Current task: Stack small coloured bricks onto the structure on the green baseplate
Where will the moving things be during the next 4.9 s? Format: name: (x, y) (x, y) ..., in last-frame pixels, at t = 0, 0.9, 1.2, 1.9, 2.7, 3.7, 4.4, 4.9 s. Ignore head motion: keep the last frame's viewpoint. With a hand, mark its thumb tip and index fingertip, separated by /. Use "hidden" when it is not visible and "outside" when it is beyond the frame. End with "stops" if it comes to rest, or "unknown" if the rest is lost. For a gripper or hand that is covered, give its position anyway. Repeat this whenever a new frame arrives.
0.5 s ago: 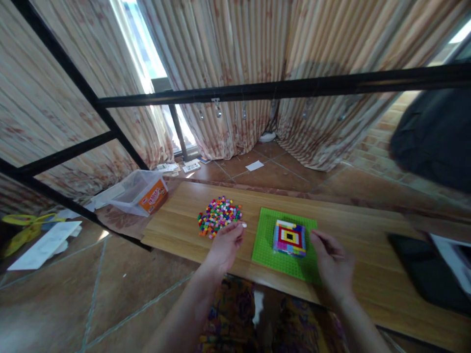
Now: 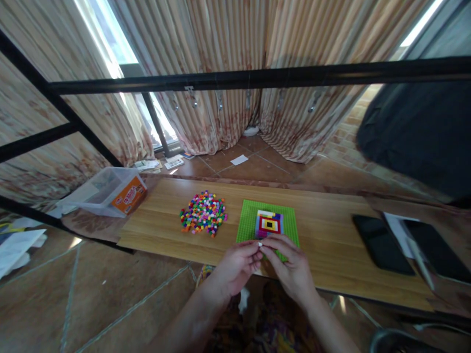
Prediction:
small white brick: (261, 243) (265, 214) (267, 213) hidden hidden hidden hidden hidden
left hand: (263, 245)/(262, 246) (267, 217)/(270, 207) (270, 216)/(272, 210) (273, 218)/(274, 215) (201, 223)/(200, 223) (270, 217)/(275, 218) (279, 219)/(275, 218) (269, 220)/(271, 218)
right hand: (265, 250)/(259, 245) (280, 216)/(280, 217) (278, 216)/(280, 215) (278, 217)/(280, 215) (296, 228)/(297, 226) (297, 229)/(293, 227) (288, 225)/(282, 217) (286, 217)/(281, 217)

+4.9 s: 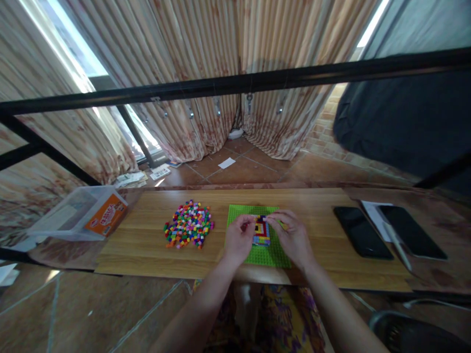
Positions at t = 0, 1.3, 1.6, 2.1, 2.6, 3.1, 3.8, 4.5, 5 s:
left hand: (254, 224)/(256, 222) (246, 230)/(243, 218) (216, 248)/(216, 236) (199, 255)/(199, 250) (208, 245)/(213, 245) (257, 218)/(261, 221) (258, 219)/(260, 216) (260, 215)/(262, 217) (260, 213)/(262, 218)
right hand: (270, 220)/(266, 220) (262, 219)/(265, 211) (291, 226)/(288, 221) (291, 238)/(290, 233) (289, 236)/(286, 233) stops

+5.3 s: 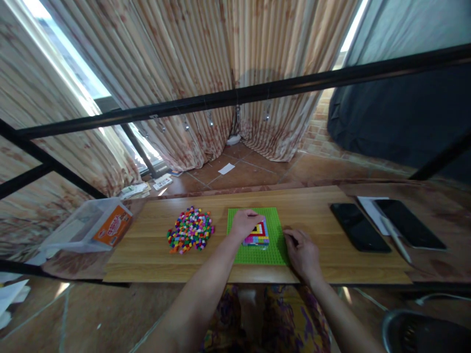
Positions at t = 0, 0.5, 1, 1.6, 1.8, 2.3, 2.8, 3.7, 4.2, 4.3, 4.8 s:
small pink brick: hidden hidden hidden (217, 224) (245, 220) (254, 217) (256, 219) hidden hidden hidden hidden
left hand: (263, 217)/(262, 219) (258, 216)/(254, 211) (187, 233)/(194, 228) (217, 225)/(224, 226) (242, 222)/(249, 222) (252, 220)/(258, 221) (253, 219)/(255, 217) (258, 222)/(257, 217) (244, 221)/(243, 213) (228, 229)/(229, 221) (200, 256)/(201, 251)

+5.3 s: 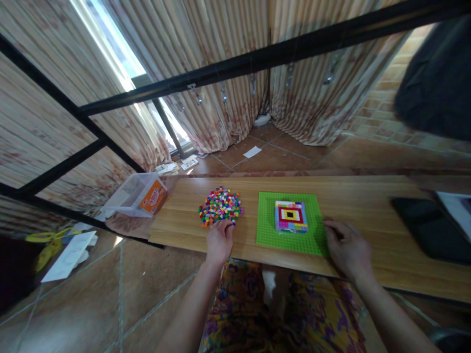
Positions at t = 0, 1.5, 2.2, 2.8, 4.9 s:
left hand: (231, 225)/(236, 225) (284, 205)/(292, 196) (279, 203)/(285, 193) (288, 200)/(291, 202) unknown

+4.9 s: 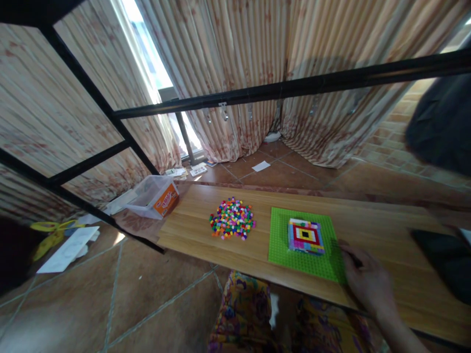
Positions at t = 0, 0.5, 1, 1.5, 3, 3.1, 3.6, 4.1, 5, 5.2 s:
small dark green brick: hidden hidden hidden hidden hidden hidden hidden hidden (226, 219) (234, 224)
right hand: (342, 253)/(337, 249) (342, 255)/(339, 252) (342, 255)/(339, 252) (342, 254)/(338, 251) (342, 254)/(338, 250) (343, 253)/(338, 250) (343, 253)/(338, 249) (344, 253)/(338, 249) (392, 275)/(389, 269) (381, 277)/(381, 273)

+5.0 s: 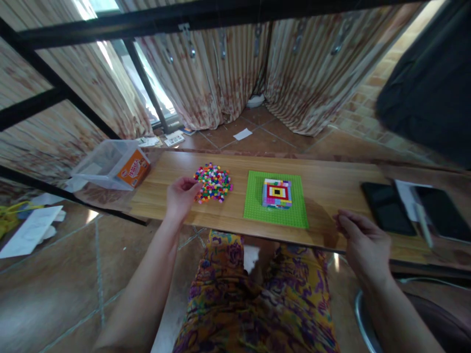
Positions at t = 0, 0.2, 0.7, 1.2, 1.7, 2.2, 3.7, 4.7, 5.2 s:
small dark green brick: (200, 183) (210, 188) (244, 192) (269, 182) (272, 181) (269, 181) (269, 181) hidden hidden
left hand: (204, 185)/(199, 185) (212, 191)/(211, 191) (244, 196)/(242, 194) (267, 186)/(274, 185) (266, 186)/(273, 184) (266, 184)/(270, 183) (266, 181)/(269, 176) (274, 182)/(277, 183) (222, 192)/(225, 191)
right hand: (340, 218)/(339, 214) (332, 220)/(332, 218) (316, 207)/(312, 204) (316, 199)/(310, 197) stops

